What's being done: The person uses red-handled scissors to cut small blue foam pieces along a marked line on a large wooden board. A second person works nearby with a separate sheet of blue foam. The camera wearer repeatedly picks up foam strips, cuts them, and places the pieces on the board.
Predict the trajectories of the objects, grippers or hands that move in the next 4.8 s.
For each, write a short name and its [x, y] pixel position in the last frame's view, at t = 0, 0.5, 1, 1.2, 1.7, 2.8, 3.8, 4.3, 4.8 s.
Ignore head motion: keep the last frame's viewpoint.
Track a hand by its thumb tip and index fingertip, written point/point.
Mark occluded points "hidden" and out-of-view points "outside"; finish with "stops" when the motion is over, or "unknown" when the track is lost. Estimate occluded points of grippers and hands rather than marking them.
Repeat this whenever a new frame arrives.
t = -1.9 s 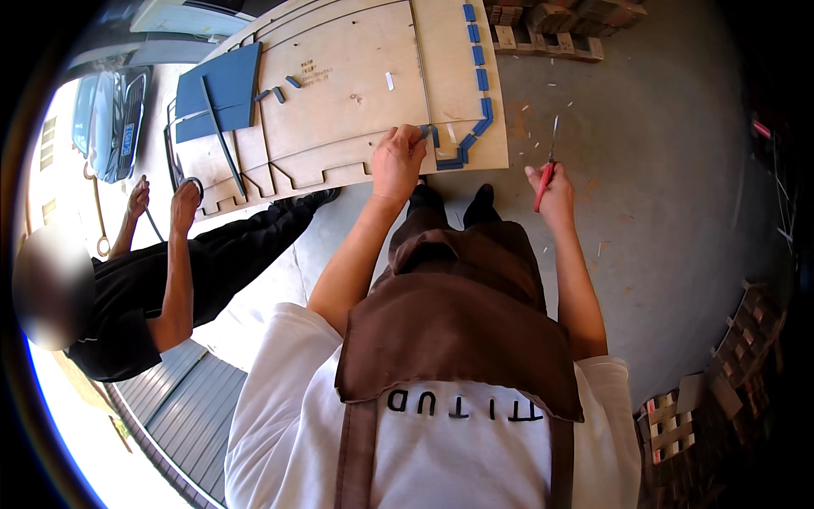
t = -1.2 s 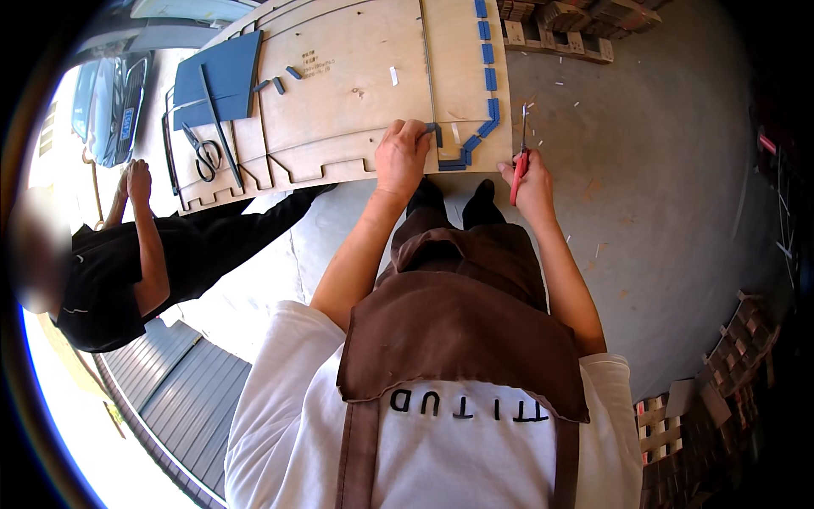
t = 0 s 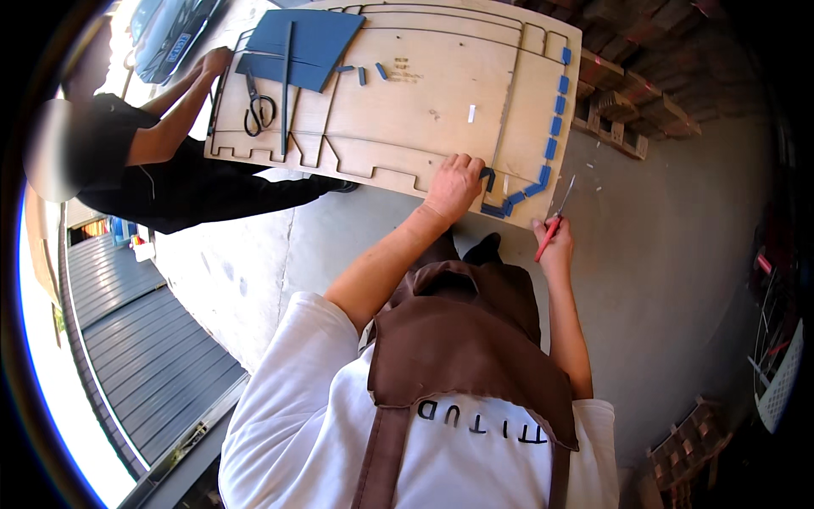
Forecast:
red-handled scissors: [555, 223] [562, 223] [569, 238] [577, 232] [444, 202] [468, 235] [485, 186] [517, 197] [545, 225]
long blue foam strip: [286, 89] [286, 89] [286, 89] [286, 89] [286, 89] [290, 73] [392, 201] [373, 200] [381, 198]
small blue foam piece with white backing: [346, 69] [346, 69] [362, 79] [366, 93] [419, 183] [368, 129] stops
left hand: [477, 181]/[479, 168] [393, 100]/[397, 94] [373, 86]/[372, 81] [372, 92]/[374, 93] [419, 186]/[424, 181] [299, 74]/[287, 72] [398, 206]/[406, 196] [432, 189]/[434, 181] [440, 195]/[442, 189]
right hand: [536, 220]/[549, 226] [543, 220]/[554, 225] [552, 232]/[565, 239] [561, 223]/[578, 228] [421, 202]/[438, 195] [447, 228]/[458, 226] [457, 189]/[472, 183] [495, 196]/[512, 195] [531, 224]/[547, 226]

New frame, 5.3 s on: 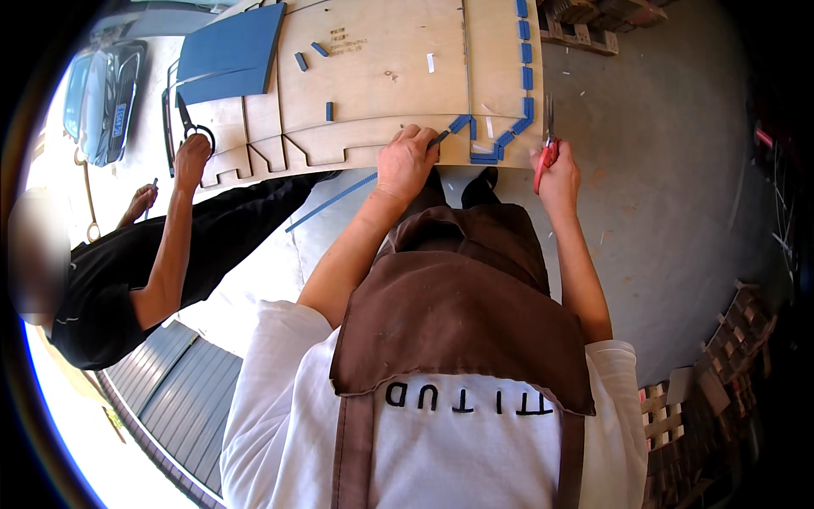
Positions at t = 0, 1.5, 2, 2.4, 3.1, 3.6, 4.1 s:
red-handled scissors: [548, 149] [484, 157] [534, 162] [505, 121] [471, 28] [472, 27] [462, 28]
long blue foam strip: [371, 178] [355, 163] [476, 102] [470, 68] [400, 27] [404, 33] [380, 54]
left hand: [436, 147]/[434, 140] [441, 129]/[442, 119] [488, 107]/[484, 104] [470, 74]/[468, 69] outside outside [434, 1]/outside
right hand: [532, 149]/[549, 149] [468, 152]/[480, 183] [516, 162]/[530, 175] [476, 127]/[505, 134] [446, 29]/[489, 38] [453, 32]/[490, 34] [441, 35]/[476, 33]

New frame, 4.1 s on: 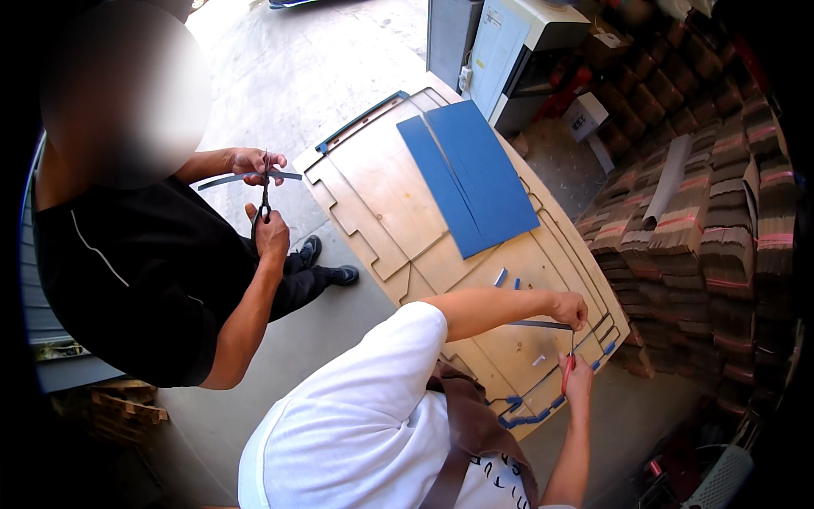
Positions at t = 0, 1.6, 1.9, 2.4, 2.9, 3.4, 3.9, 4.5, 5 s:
red-handled scissors: [570, 360] [568, 358] [560, 374] [569, 408] [525, 395] [524, 362] [525, 358] [506, 445] [510, 452]
long blue foam strip: [528, 323] hidden [488, 313] stops
short blue foam snippet: hidden [569, 332] [590, 326] [546, 348] [529, 332] [512, 315] [495, 298] [497, 432] [501, 442]
left hand: [577, 330]/[578, 328] [572, 336]/[572, 334] [591, 322]/[592, 321] [550, 343]/[550, 340] [397, 157]/[393, 148] [372, 136]/[367, 129] [493, 305]/[497, 298] [494, 432]/[495, 430] [499, 439]/[500, 437]
right hand: [560, 355]/[570, 366] [553, 362]/[573, 367] [545, 379]/[563, 385] [558, 394]/[566, 400] [511, 387]/[517, 392] [509, 356]/[516, 362] [506, 349]/[520, 343] [494, 438]/[507, 439] [500, 446]/[511, 445]

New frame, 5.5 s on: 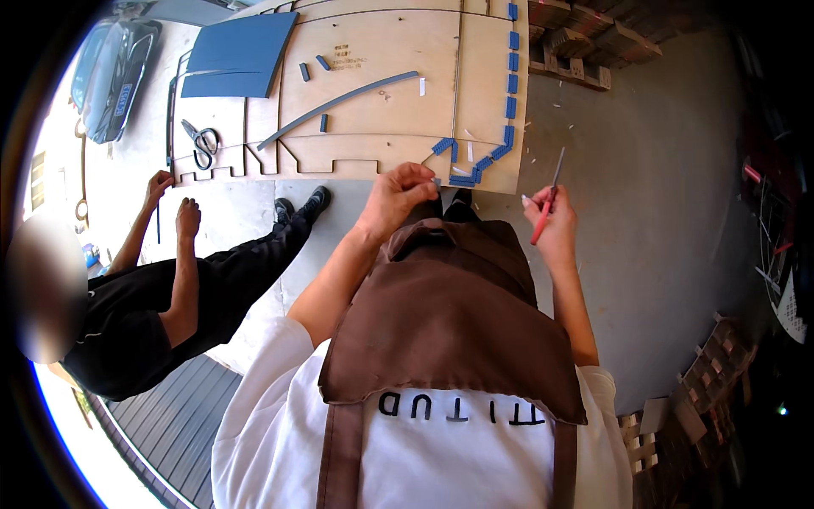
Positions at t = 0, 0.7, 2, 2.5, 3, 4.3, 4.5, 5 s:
red-handled scissors: [548, 204] [536, 190] [538, 179] [550, 175] [548, 172] [557, 194] [552, 195] [535, 187]
short blue foam snippet: [436, 182] [425, 154] [422, 157] hidden hidden [424, 157] stops
left hand: [432, 185]/[434, 179] [422, 159]/[420, 150] [420, 149]/[424, 145] [430, 151]/[428, 146] [429, 152]/[423, 147] [200, 100]/[200, 91] [355, 88]/[356, 77] [390, 89]/[391, 79]
right hand: [525, 200]/[541, 201] [512, 188]/[524, 192] [515, 178]/[526, 182] [527, 172]/[538, 173] [527, 168]/[537, 171] [541, 186]/[548, 191] [534, 191]/[540, 198] [515, 182]/[524, 187]

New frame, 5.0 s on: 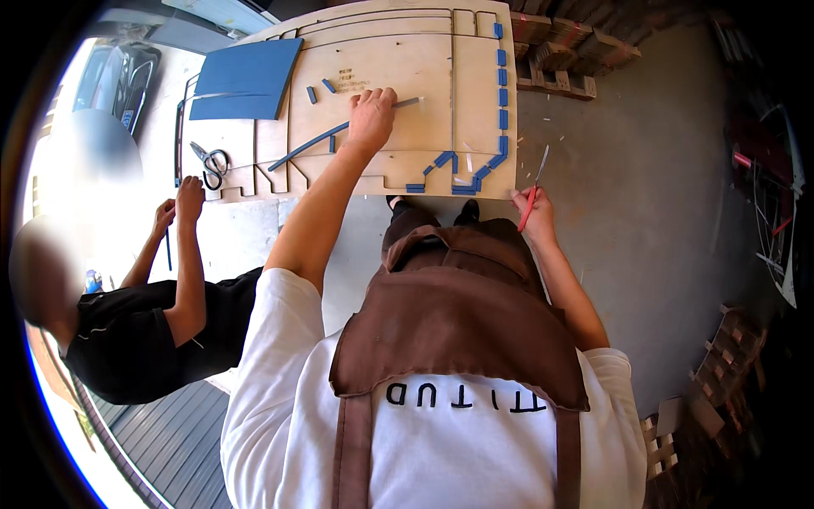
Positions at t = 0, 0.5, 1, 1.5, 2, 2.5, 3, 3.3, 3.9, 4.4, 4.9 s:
red-handled scissors: [533, 193] [532, 190] [534, 189] [534, 189] [516, 198] [446, 175] [436, 94] [441, 90] [463, 98] [431, 58] [433, 57]
long blue foam strip: [338, 129] [340, 246] [371, 229] [375, 225] [421, 168] [417, 141] [395, 69] [377, 100] [337, 98] stops
short blue foam snippet: hidden hidden hidden hidden hidden hidden hidden hidden [414, 41] [407, 54] [400, 64]
left hand: [393, 109]/[393, 100] [401, 186]/[395, 179] [422, 187]/[417, 183] [425, 183]/[421, 179] [423, 171]/[419, 170] [415, 147]/[415, 149] [402, 53]/[398, 49] [422, 58]/[425, 53] [411, 41]/[413, 43] [400, 54]/[402, 54] [391, 64]/[397, 63]
right hand: [514, 191]/[522, 195] [512, 189]/[521, 194] [513, 188]/[522, 193] [513, 189]/[522, 195] [496, 200]/[511, 202] [426, 181]/[451, 191] [411, 91]/[441, 110] [419, 92]/[453, 107] [446, 104]/[475, 109] [402, 70]/[421, 66] [405, 70]/[421, 64]

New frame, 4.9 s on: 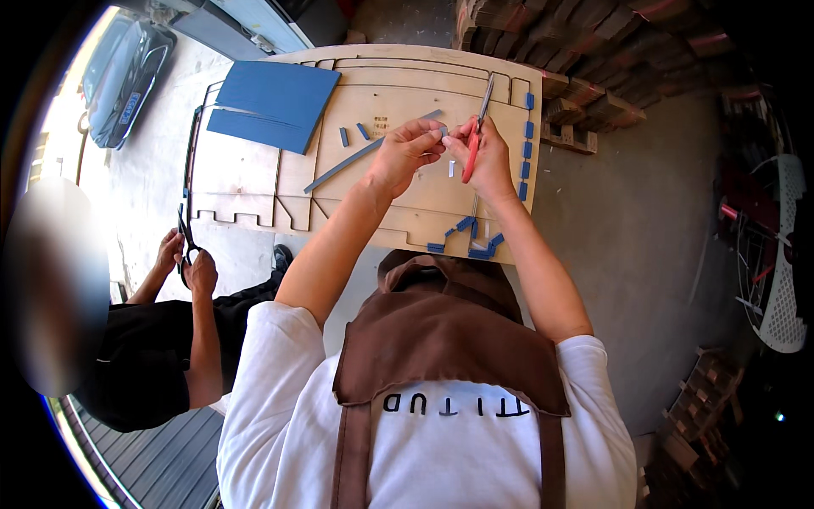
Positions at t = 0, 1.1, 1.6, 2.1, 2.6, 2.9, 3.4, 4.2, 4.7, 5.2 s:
red-handled scissors: [476, 131] [553, 252] [549, 254] [539, 248] [537, 245] [536, 243] [536, 242] [540, 243] [556, 253] [550, 221]
long blue foam strip: [365, 151] [365, 151] [365, 151] [365, 151] [365, 151] [365, 151] [365, 151] [365, 151] [367, 154] [442, 225]
short blue foam snippet: [444, 131] [455, 234] stops
left hand: [436, 130]/[440, 128] [449, 241]/[448, 235] [448, 236]/[444, 232] [443, 244]/[436, 228] [445, 236]/[446, 224] [444, 243]/[442, 221] [447, 232]/[444, 225] [413, 153]/[412, 144] [412, 128]/[409, 120] [441, 226]/[440, 223]
right hand: [448, 138]/[464, 135] [535, 253]/[545, 254] [532, 255]/[541, 256] [520, 250]/[531, 251] [519, 247]/[530, 248] [519, 245]/[529, 246] [518, 243]/[528, 245] [524, 246]/[533, 246] [539, 254]/[547, 256] [531, 226]/[540, 227]

